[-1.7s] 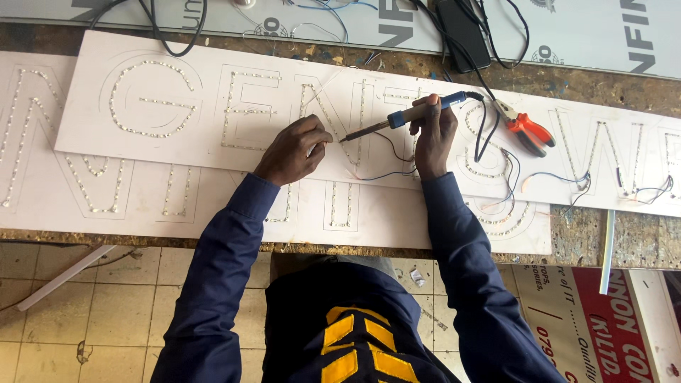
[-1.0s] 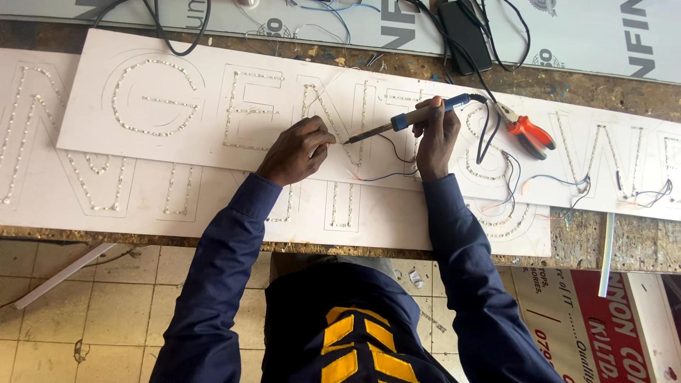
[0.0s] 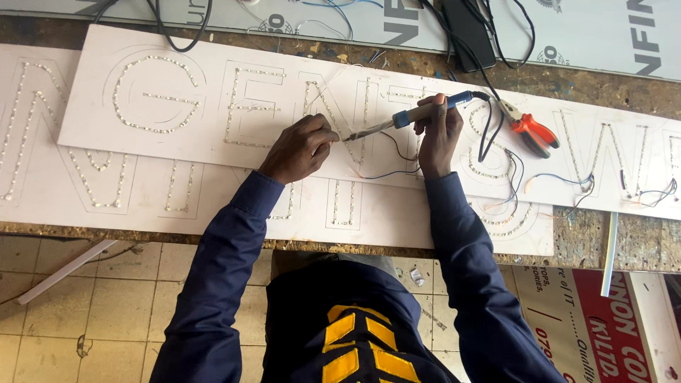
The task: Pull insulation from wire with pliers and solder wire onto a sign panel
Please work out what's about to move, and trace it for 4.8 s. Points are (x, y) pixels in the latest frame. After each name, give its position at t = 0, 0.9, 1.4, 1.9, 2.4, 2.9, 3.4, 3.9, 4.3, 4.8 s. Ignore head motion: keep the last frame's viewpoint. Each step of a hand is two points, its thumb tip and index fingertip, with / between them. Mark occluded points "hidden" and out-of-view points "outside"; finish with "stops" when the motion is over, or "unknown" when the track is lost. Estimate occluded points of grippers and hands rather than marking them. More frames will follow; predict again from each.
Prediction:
thin piece of solder wire: (340, 139) (341, 136) (341, 136) (342, 137) (341, 137) (342, 137) (343, 138) (343, 138) (343, 138) (341, 119)

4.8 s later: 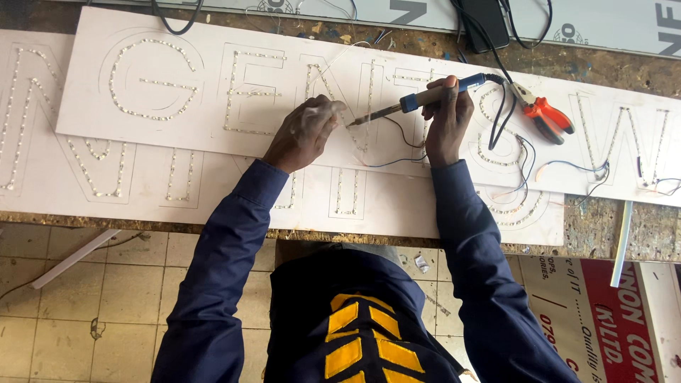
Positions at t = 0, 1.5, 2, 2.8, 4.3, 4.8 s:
blue-handled soldering iron: (416, 101) (429, 84) (421, 85) (430, 82) (416, 55) (344, 42)
thin piece of solder wire: (344, 105) (313, 73) (310, 75) (317, 84) (326, 69) hidden
left hand: (336, 121)/(341, 119) (302, 90)/(310, 86) (295, 87)/(302, 84) (305, 92)/(307, 94) (320, 89)/(323, 93) (370, 47)/(374, 50)
right hand: (457, 77)/(428, 86) (470, 73)/(442, 75) (450, 72)/(432, 83) (466, 74)/(445, 83) (447, 79)/(433, 58) (356, 98)/(378, 46)

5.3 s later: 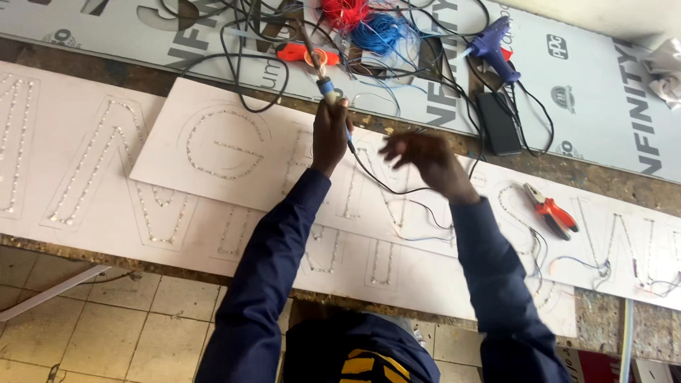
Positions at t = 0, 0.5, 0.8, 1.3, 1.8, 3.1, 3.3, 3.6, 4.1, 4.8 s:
blue-handled soldering iron: (329, 93) (315, 87) (316, 83) (323, 80) (356, 96) (398, 127) (395, 129) (395, 130) (387, 119) (386, 124)
orange utility knife: (298, 53) (298, 53) (297, 52) (324, 26) (425, 98) (484, 121) (477, 126) (471, 130) (522, 88) (461, 120)
left hand: (345, 97)/(346, 111) (329, 94)/(328, 101) (330, 92)/(331, 101) (335, 89)/(337, 97) (368, 108)/(367, 120) (407, 136)/(394, 136) (401, 137)/(383, 141) (401, 136)/(384, 143) (392, 122)/(384, 127) (395, 130)/(378, 135)
right hand: (394, 146)/(382, 142) (315, 55)/(311, 43) (327, 51)/(314, 46) (341, 44)/(335, 23) (399, 94)/(411, 82) (478, 135)/(477, 131) (473, 142)/(474, 134) (471, 142)/(473, 133) (520, 118)/(530, 102) (457, 133)/(467, 116)

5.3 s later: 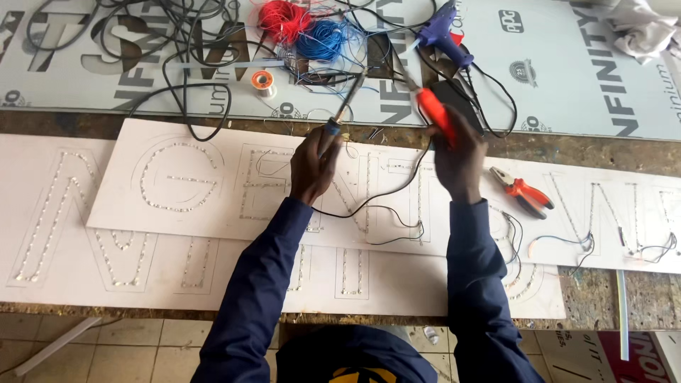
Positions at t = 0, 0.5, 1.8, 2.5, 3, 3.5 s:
orange utility knife: (431, 106) (400, 109) (417, 101) (439, 95) (404, 112) (469, 87)
left hand: (340, 137)/(332, 136) (329, 136)/(325, 135) (326, 133)/(320, 134) (321, 134)/(323, 129) (324, 132)/(315, 129) (328, 138)/(322, 136)
right hand: (429, 126)/(441, 106) (400, 126)/(405, 106) (412, 119)/(423, 98) (435, 112)/(447, 95) (400, 129)/(408, 106) (462, 109)/(469, 96)

